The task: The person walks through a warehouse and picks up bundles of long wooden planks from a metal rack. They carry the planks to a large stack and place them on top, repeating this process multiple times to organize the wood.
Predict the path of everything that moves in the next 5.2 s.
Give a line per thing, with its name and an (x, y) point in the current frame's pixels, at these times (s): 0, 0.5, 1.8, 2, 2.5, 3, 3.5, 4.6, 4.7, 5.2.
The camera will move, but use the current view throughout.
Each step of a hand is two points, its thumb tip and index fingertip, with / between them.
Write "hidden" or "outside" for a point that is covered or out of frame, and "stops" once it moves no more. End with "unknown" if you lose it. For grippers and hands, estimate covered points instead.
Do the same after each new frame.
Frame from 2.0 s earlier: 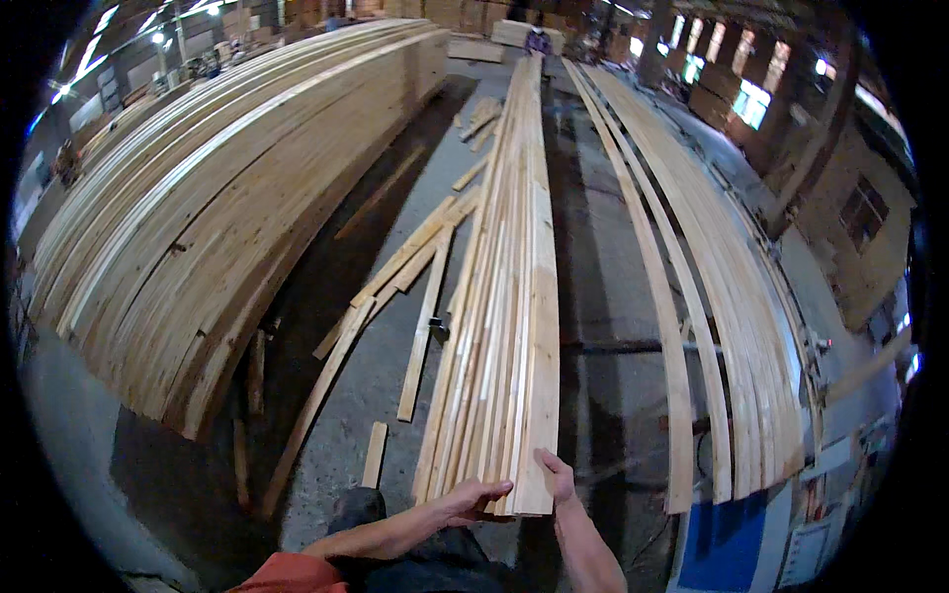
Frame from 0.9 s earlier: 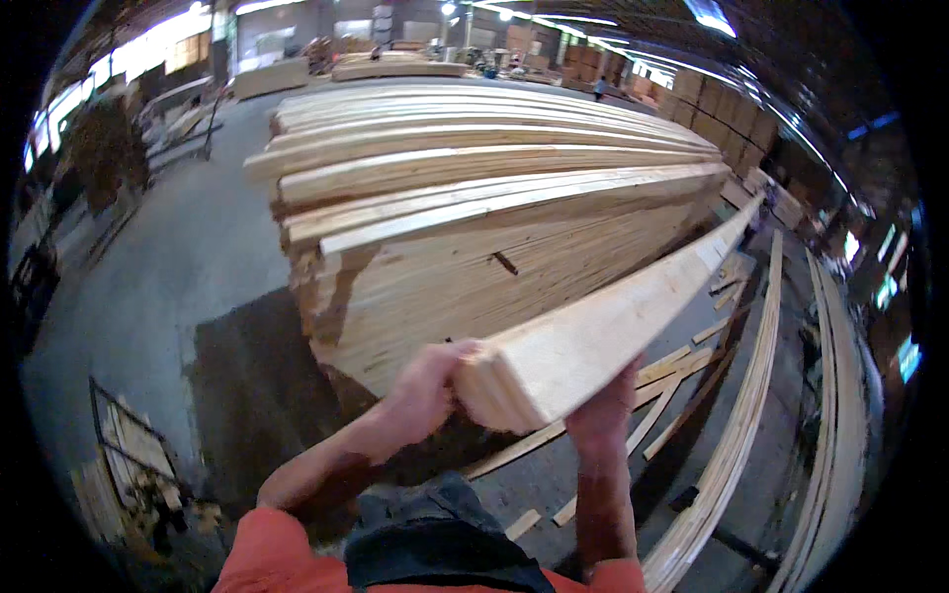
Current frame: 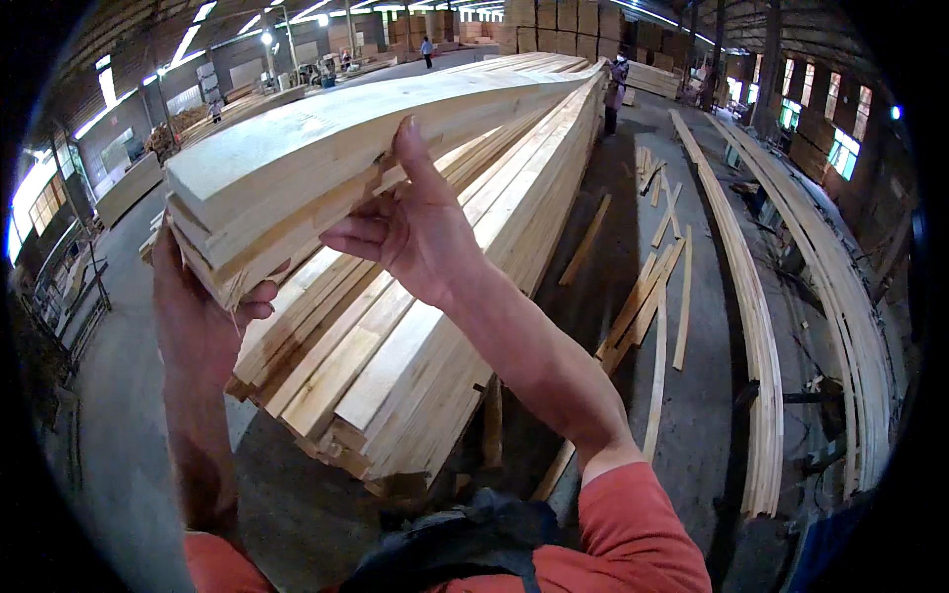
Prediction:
bundle of long wooden planks: (348, 156) (315, 207) (314, 246) (312, 243) (302, 252) (401, 242) stops
bundle of long wooden planks: (753, 304) (753, 304) (753, 304) (753, 304) (753, 304) (753, 304) (753, 304) (759, 442) (758, 442) (748, 456)
left hand: (171, 226)/(217, 206) (173, 295)/(201, 276) (198, 384)/(200, 365) (201, 371)/(180, 343) (205, 405)/(193, 371) (399, 464)/(404, 435) (688, 543)/(687, 536) (742, 533)/(734, 536) (741, 533)/(733, 537) (750, 544)/(741, 547)
right hand: (420, 128)/(350, 175) (307, 210)/(283, 242) (326, 268)/(345, 272) (344, 231)/(373, 237) (316, 233)/(349, 234) (430, 404)/(430, 370) outside/(668, 592) (771, 486)/(754, 496) (769, 485)/(752, 494) (754, 491)/(742, 495)

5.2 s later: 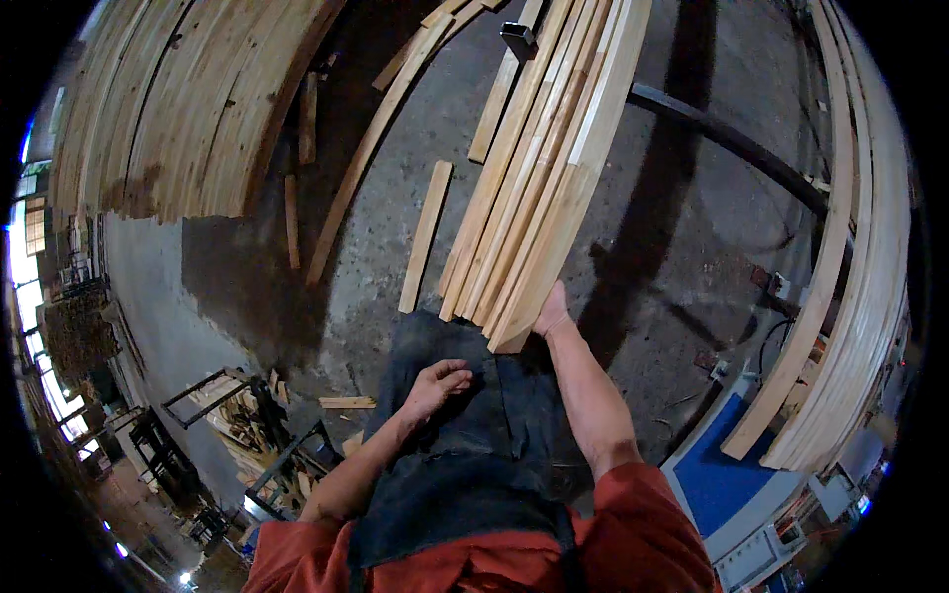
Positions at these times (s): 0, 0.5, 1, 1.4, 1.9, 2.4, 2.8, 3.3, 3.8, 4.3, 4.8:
bundle of long wooden planks: (549, 185) (616, 154) (678, 108) (692, 88) hidden hidden hidden hidden (44, 187) (78, 148) (82, 148)
left hand: (464, 371)/(466, 364) (523, 346)/(521, 338) (582, 365)/(570, 353) (537, 395)/(538, 378) (144, 472)/(195, 433) (27, 320)/(37, 311) (25, 269)/(24, 255) (24, 242)/(28, 226) (53, 227)/(58, 213) (82, 244)/(88, 237) (111, 253)/(118, 248)
right hand: (545, 266)/(518, 261) (617, 294)/(579, 279) (646, 308)/(618, 297) (671, 341)/(604, 306) (215, 568)/(185, 258) unknown

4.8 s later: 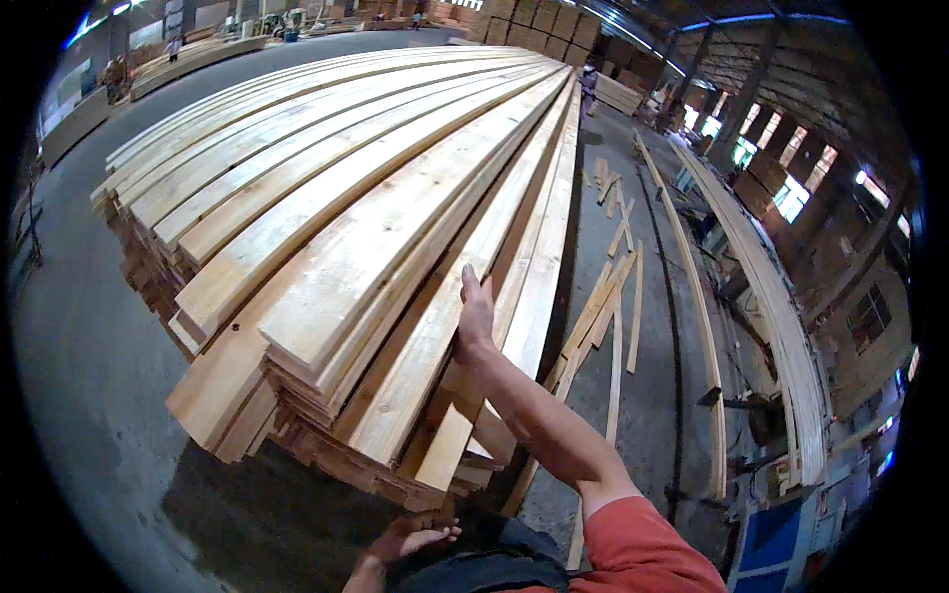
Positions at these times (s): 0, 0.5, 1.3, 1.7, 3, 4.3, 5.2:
bundle of long wooden planks: (452, 304) (532, 279) hidden hidden hidden hidden hidden
bundle of long wooden planks: hidden hidden (816, 430) (816, 430) (833, 431) (834, 416) (808, 404)
left hand: (446, 530)/(456, 523) (491, 538)/(490, 533) (687, 549)/(678, 549) (705, 514)/(695, 518) (789, 492)/(786, 496) (785, 488)/(782, 490) (749, 481)/(743, 484)
right hand: (476, 269)/(485, 273) (525, 330)/(523, 306) (668, 588)/(659, 586) (687, 585)/(674, 589) (801, 492)/(799, 491) (800, 494)/(802, 490) (767, 492)/(761, 489)

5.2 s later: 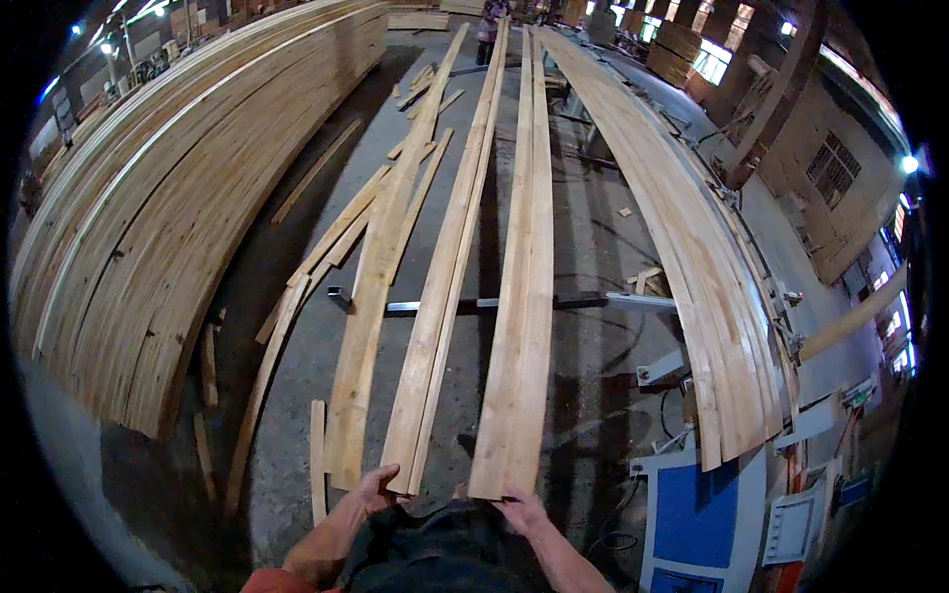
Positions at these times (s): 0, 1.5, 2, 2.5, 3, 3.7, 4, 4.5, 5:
bundle of long wooden planks: (497, 296) (392, 311) (364, 347) (330, 351) (307, 357) (303, 343) (311, 328) (312, 334) (336, 338)
left hand: (398, 467)/(410, 468) (360, 474)/(378, 479) (362, 473)/(383, 477) (364, 470)/(385, 479) (369, 500)/(385, 507) (376, 493)/(395, 495) (385, 490)/(401, 493) (374, 511)/(380, 523) (349, 452)/(348, 456)
right hand: (511, 491)/(505, 477) (431, 519)/(432, 512) (441, 509)/(439, 501) (420, 489)/(420, 487) (403, 488)/(405, 485) (418, 492)/(419, 488) (423, 491)/(427, 488) (396, 481)/(394, 481) (405, 453)/(391, 453)

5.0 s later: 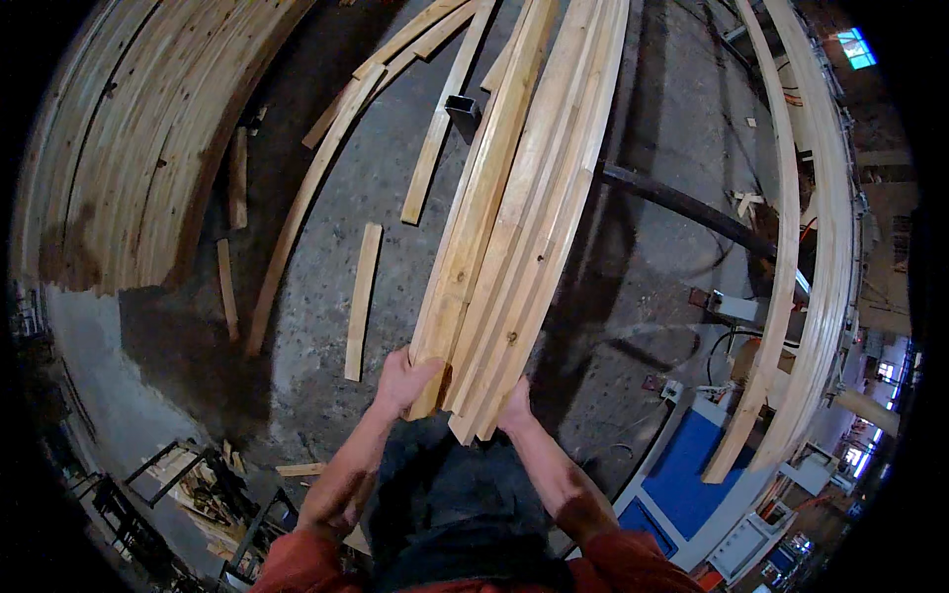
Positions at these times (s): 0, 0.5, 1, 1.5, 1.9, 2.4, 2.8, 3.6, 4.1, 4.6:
bundle of long wooden planks: (519, 237) (508, 252) (486, 232) (512, 145) (404, 91) hidden hidden hidden hidden hidden
left hand: (441, 362)/(433, 355) (457, 375)/(423, 335) (469, 394)/(403, 328) (469, 411)/(400, 355) (355, 463)/(346, 386) (65, 394)/(102, 352) unknown
right hand: (511, 361)/(488, 352) (505, 352)/(482, 340) (490, 331)/(451, 327) (510, 336)/(477, 316) (457, 372)/(386, 346) (149, 308)/(162, 260) unknown

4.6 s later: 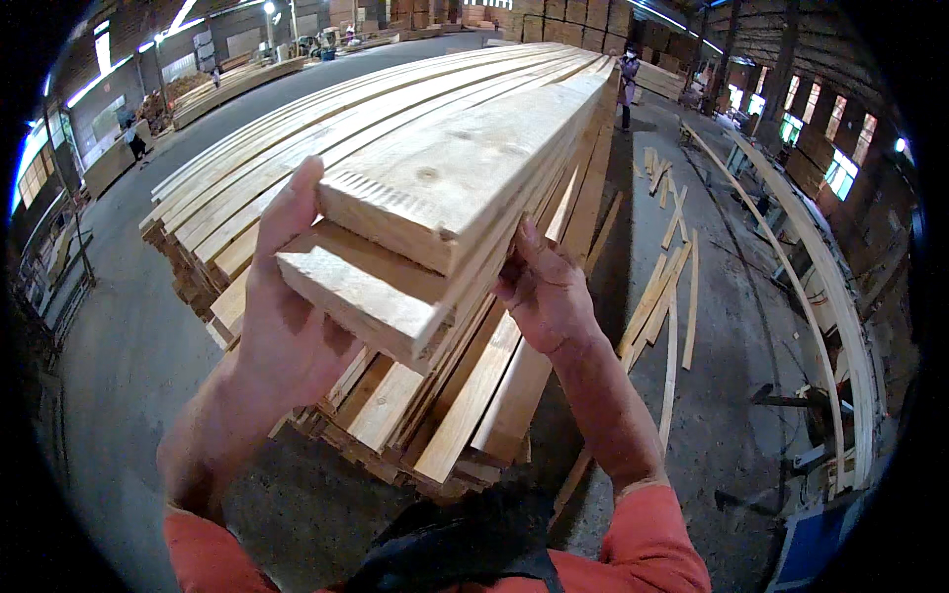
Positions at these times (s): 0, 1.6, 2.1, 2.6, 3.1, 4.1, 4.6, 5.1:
bundle of long wooden planks: (467, 185) (496, 204) (489, 267) (499, 270) (499, 270) (499, 270) hidden hidden
long pale wooden plank: hidden (310, 213) (343, 171) (351, 195) (373, 203) (484, 243) hidden hidden
left hand: (302, 228)/(351, 188) (441, 303)/(429, 261) (299, 237)/(317, 198) (326, 255)/(327, 213) (336, 279)/(332, 249) (519, 288)/(517, 236) (726, 443)/(723, 422) (652, 520)/(646, 517)
right hand: (524, 223)/(493, 239) (476, 295)/(506, 248) (444, 291)/(487, 251) (351, 269)/(352, 246) (367, 277)/(363, 239) (572, 386)/(572, 338) (723, 555)/(715, 551) outside

